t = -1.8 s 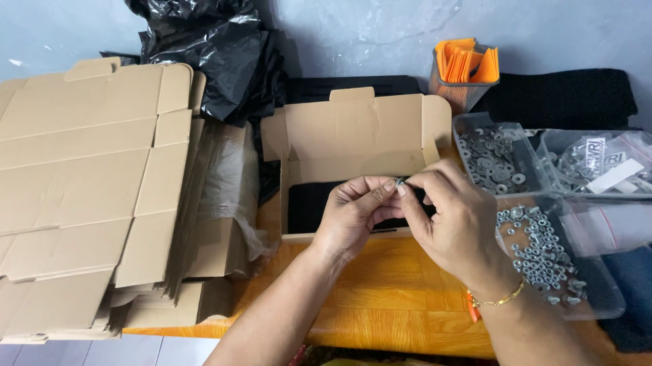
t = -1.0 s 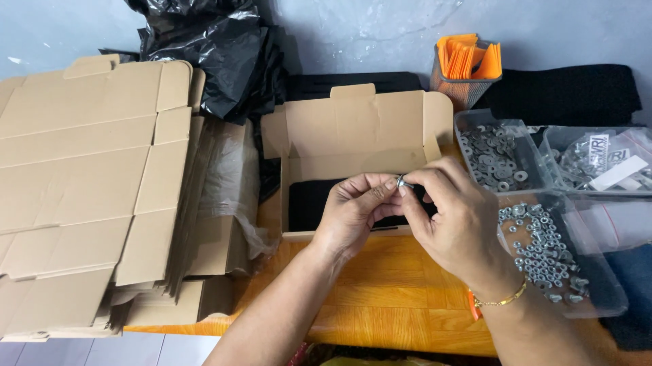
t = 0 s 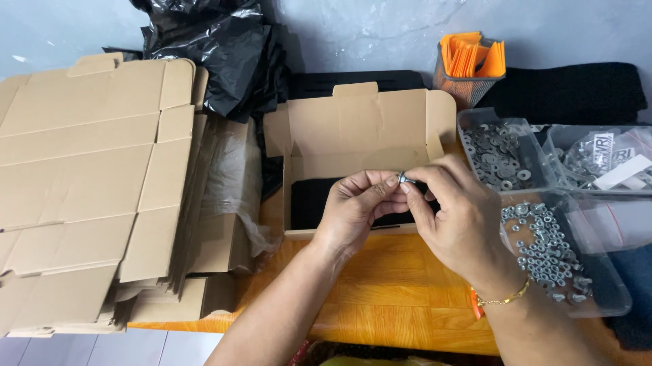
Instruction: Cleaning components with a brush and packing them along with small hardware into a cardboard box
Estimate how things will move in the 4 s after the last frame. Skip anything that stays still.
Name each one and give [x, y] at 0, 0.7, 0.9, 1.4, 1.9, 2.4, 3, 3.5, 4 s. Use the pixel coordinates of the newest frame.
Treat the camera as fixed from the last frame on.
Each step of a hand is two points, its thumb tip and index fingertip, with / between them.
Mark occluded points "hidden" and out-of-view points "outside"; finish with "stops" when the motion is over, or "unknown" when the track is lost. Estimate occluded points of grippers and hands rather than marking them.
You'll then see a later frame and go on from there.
silver bolt with washer and nut: [403, 178] [403, 178] [400, 182] [399, 182] [400, 181] [403, 183] [399, 183] [315, 138] hidden
left hand: [399, 178]/[401, 179] [391, 172]/[400, 178] [389, 171]/[396, 182] [393, 175]/[395, 181] [395, 176]/[397, 182] [396, 178]/[398, 182] [395, 177]/[399, 182] [319, 142]/[319, 132] [335, 200]/[357, 194]
right hand: [410, 180]/[410, 174] [409, 181]/[411, 175] [406, 182]/[403, 178] [404, 183]/[406, 180] [404, 183]/[408, 185] [402, 184]/[407, 184] [399, 183]/[403, 180] [418, 170]/[418, 163] [421, 169]/[425, 163]

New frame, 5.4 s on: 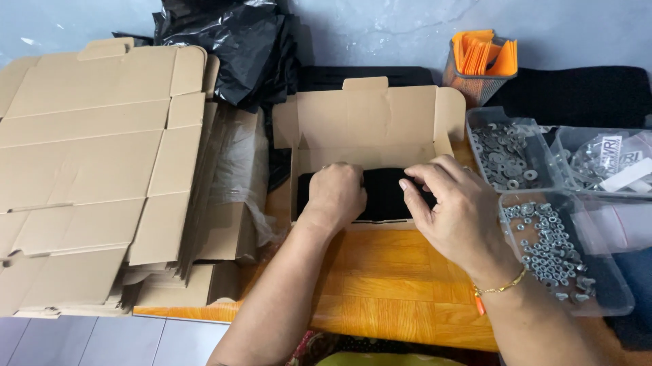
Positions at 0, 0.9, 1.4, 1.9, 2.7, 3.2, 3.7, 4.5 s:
left hand: [358, 189]/[355, 185] [352, 193]/[353, 185] [376, 173]/[368, 154] [380, 165]/[377, 157] [382, 163]/[380, 159] [385, 171]/[383, 167] [386, 174]/[383, 169] [391, 177]/[388, 173]
right hand: [404, 180]/[406, 174] [393, 189]/[397, 183] [395, 202]/[398, 192] [494, 206]/[491, 185] [587, 150]/[576, 155] [569, 155]/[566, 167] [564, 157]/[557, 160] [564, 149]/[562, 150]

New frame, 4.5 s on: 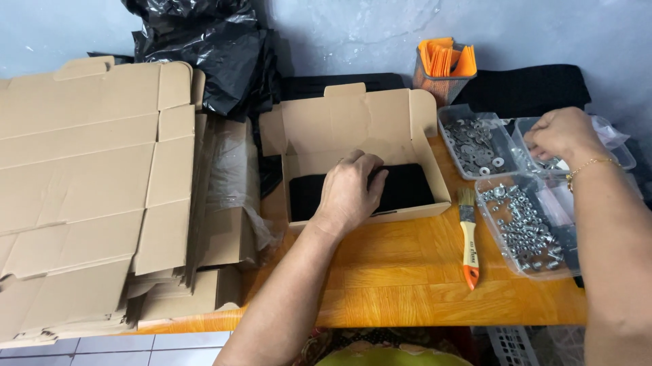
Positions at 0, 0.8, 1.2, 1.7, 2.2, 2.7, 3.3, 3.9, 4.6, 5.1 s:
small silver bolt: hidden hidden hidden hidden hidden hidden hidden [405, 171] [393, 163] [394, 162]
left hand: [383, 172]/[379, 169] [385, 175]/[378, 173] [386, 178]/[382, 171] [388, 182]/[382, 176] [390, 185]/[385, 178] [391, 188]/[385, 179] [397, 180]/[394, 171] [406, 174]/[403, 175] [393, 165]/[391, 163] [392, 165]/[391, 164]
right hand: [527, 138]/[525, 139] [518, 134]/[519, 134] [533, 146]/[516, 142] [530, 142]/[523, 143] [531, 153]/[519, 146] [535, 148]/[524, 151] [537, 119]/[534, 121] [409, 175]/[402, 173] [470, 173]/[473, 164] [474, 164]/[478, 160]

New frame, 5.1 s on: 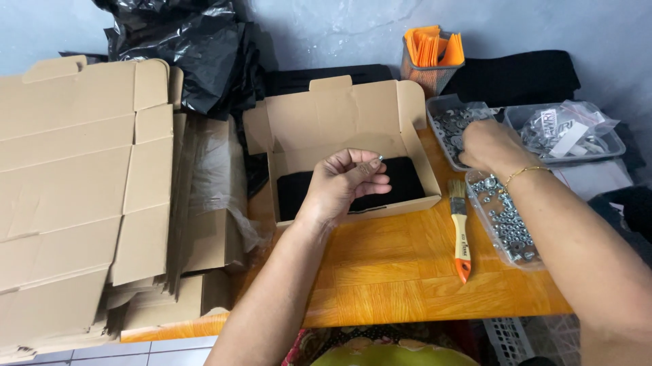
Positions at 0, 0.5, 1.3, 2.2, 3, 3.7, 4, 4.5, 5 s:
small silver bolt: [380, 159] [381, 160] [368, 150] [385, 170] [383, 166] [381, 170] [379, 171] [380, 165] [376, 163]
flat metal washer: hidden [468, 145] [395, 159] [387, 168] [382, 166] [378, 170] [377, 172] [379, 167] [376, 167]
left hand: [378, 162]/[378, 161] [377, 164]/[378, 162] [366, 154]/[366, 152] [388, 170]/[387, 165] [382, 169]/[384, 161] [375, 170]/[374, 157] [375, 169]/[376, 157] [377, 166]/[379, 157] [383, 168]/[381, 161]
right hand: [464, 156]/[468, 151] [469, 141]/[470, 149] [400, 157]/[395, 147] [390, 167]/[385, 164] [388, 163]/[388, 157] [381, 170]/[380, 163] [381, 168]/[381, 163] [383, 169]/[381, 162] [390, 176]/[382, 157]

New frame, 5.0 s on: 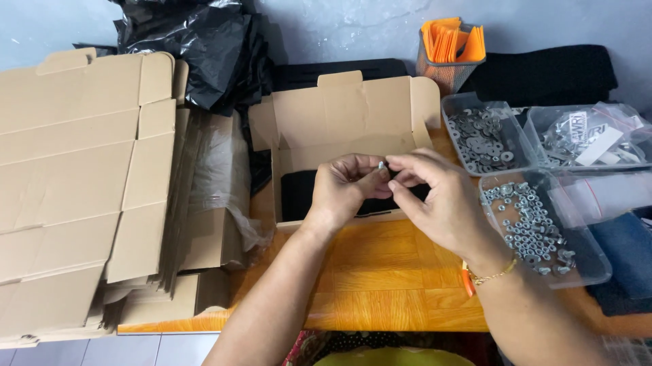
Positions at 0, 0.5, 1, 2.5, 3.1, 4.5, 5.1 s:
small silver bolt: [381, 166] [382, 168] [384, 171] stops
flat metal washer: [381, 170] [381, 172] [384, 174] stops
left hand: [388, 171]/[387, 163] [388, 174]/[385, 168] [388, 178]/[385, 171] [394, 181]/[391, 176] stops
right hand: [394, 182]/[386, 161] [504, 216]/[503, 210] [513, 210]/[510, 205] [510, 219]/[504, 214] [506, 213]/[507, 209] [529, 199]/[521, 194] [402, 177]/[396, 170]

